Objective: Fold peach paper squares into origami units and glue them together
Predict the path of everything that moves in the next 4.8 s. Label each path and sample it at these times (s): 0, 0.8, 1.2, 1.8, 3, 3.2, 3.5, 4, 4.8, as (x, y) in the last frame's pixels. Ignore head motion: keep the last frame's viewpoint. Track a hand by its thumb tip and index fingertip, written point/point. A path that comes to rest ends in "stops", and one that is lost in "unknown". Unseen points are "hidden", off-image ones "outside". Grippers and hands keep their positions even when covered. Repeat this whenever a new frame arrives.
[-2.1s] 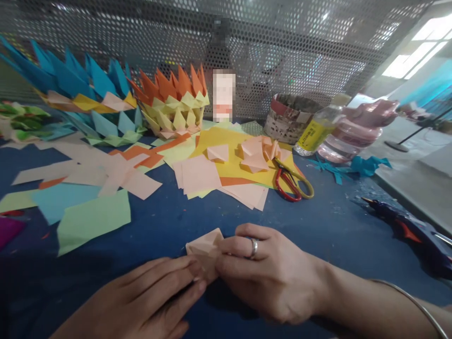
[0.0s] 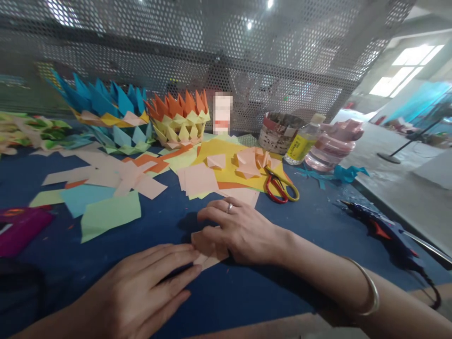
folded peach origami unit: (208, 249) (206, 241) (206, 240) (206, 240) (206, 239) (206, 239) (205, 241) (205, 241) (211, 240)
left hand: (178, 279)/(205, 269) (179, 264)/(202, 251) (180, 269)/(202, 255) (182, 271)/(203, 258) (179, 275)/(210, 261) (177, 274)/(208, 261) (177, 273)/(206, 264) (176, 272)/(207, 264) (179, 271)/(208, 259)
right hand: (212, 239)/(200, 238) (214, 243)/(210, 250) (222, 242)/(213, 257) (227, 249)/(209, 260) (222, 242)/(209, 256) (226, 244)/(213, 261) (210, 245)/(215, 244) (215, 240)/(212, 242) (224, 227)/(219, 238)

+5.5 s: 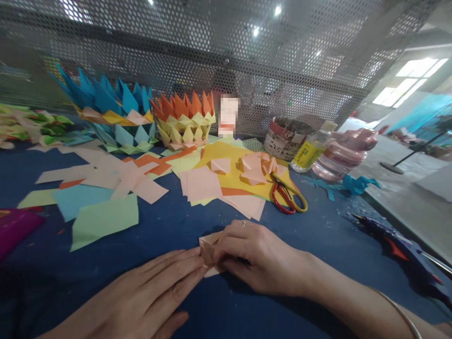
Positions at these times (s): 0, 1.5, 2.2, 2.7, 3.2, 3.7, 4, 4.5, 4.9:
left hand: (182, 296)/(209, 268) (179, 303)/(215, 274) (182, 307)/(212, 273) (174, 302)/(209, 276) (185, 300)/(214, 274) (182, 295)/(204, 261) (179, 263)/(197, 240) (205, 242)/(217, 232) (209, 246)/(207, 250)
right hand: (220, 257)/(213, 272) (226, 263)/(214, 275) (232, 272)/(218, 276) (237, 260)/(224, 267) (238, 242)/(213, 242) (235, 237)/(219, 242) (222, 241)/(230, 236) (220, 253)/(228, 249) (220, 251)/(222, 237)

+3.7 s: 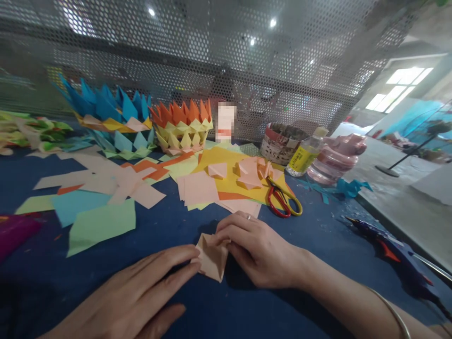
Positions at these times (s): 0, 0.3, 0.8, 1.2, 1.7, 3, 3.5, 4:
folded peach origami unit: (212, 257) (209, 259) (206, 263) (205, 266) (207, 244) (203, 260) stops
left hand: (177, 300)/(200, 265) (174, 267)/(193, 244) (200, 246)/(213, 236) (204, 250)/(202, 254) (206, 237)/(201, 243) (194, 254)/(181, 278) (193, 252)/(177, 277) (190, 255)/(180, 274)
right hand: (230, 240)/(214, 246) (218, 245)/(226, 239) (216, 257)/(224, 253) (216, 255)/(217, 241) (221, 241)/(222, 251) (209, 260)/(220, 267) (212, 255)/(222, 264) (213, 252)/(223, 263)

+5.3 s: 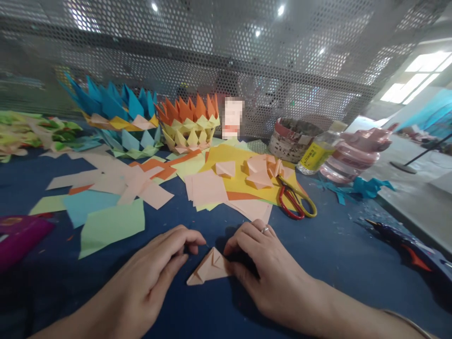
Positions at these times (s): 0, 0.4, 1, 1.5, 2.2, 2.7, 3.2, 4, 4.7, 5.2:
folded peach origami unit: (212, 267) (210, 279) (213, 289) (216, 294) (221, 285) (225, 275) (216, 262) (215, 271) stops
left hand: (186, 253)/(201, 246) (189, 259)/(218, 262) (196, 258)/(213, 271) (202, 259)/(206, 279) (206, 257)/(216, 275) (213, 270)/(221, 252) (220, 255)/(217, 250) (206, 255)/(210, 262) (201, 258)/(204, 282) (194, 264)/(209, 282)
right hand: (233, 260)/(227, 262) (232, 261)/(222, 268) (233, 262)/(224, 271) (233, 263)/(225, 271) (237, 247)/(229, 257) (230, 264)/(231, 268) (223, 260)/(226, 265) (230, 261)/(223, 268) (223, 261)/(217, 275) (227, 262)/(222, 280)

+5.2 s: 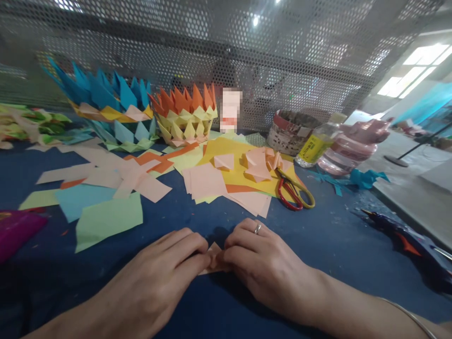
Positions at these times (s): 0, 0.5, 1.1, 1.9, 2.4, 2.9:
folded peach origami unit: (215, 260) (216, 258) (216, 257) (216, 259) (210, 268) (241, 191)
left hand: (195, 254)/(210, 271) (180, 279)/(212, 268) (193, 288)/(218, 273) (190, 276)/(214, 278) (178, 250)/(214, 247) (186, 233)/(204, 231)
right hand: (228, 251)/(223, 269) (227, 261)/(228, 275) (231, 261)/(230, 275) (235, 259)/(230, 270) (219, 262)/(227, 259) (248, 192)/(252, 194)

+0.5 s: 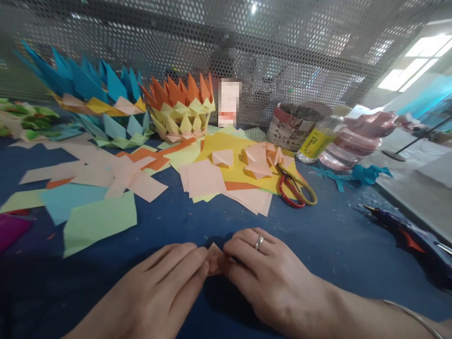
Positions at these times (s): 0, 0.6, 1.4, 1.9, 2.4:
folded peach origami unit: (215, 261) (215, 259) (216, 262) (209, 270) (241, 189)
left hand: (177, 285)/(211, 270) (192, 293)/(218, 275) (188, 282)/(214, 282) (174, 255)/(213, 251) (182, 236)/(202, 234)
right hand: (228, 265)/(228, 277) (232, 264)/(231, 277) (235, 262)/(231, 272) (218, 264)/(227, 261) (249, 190)/(253, 192)

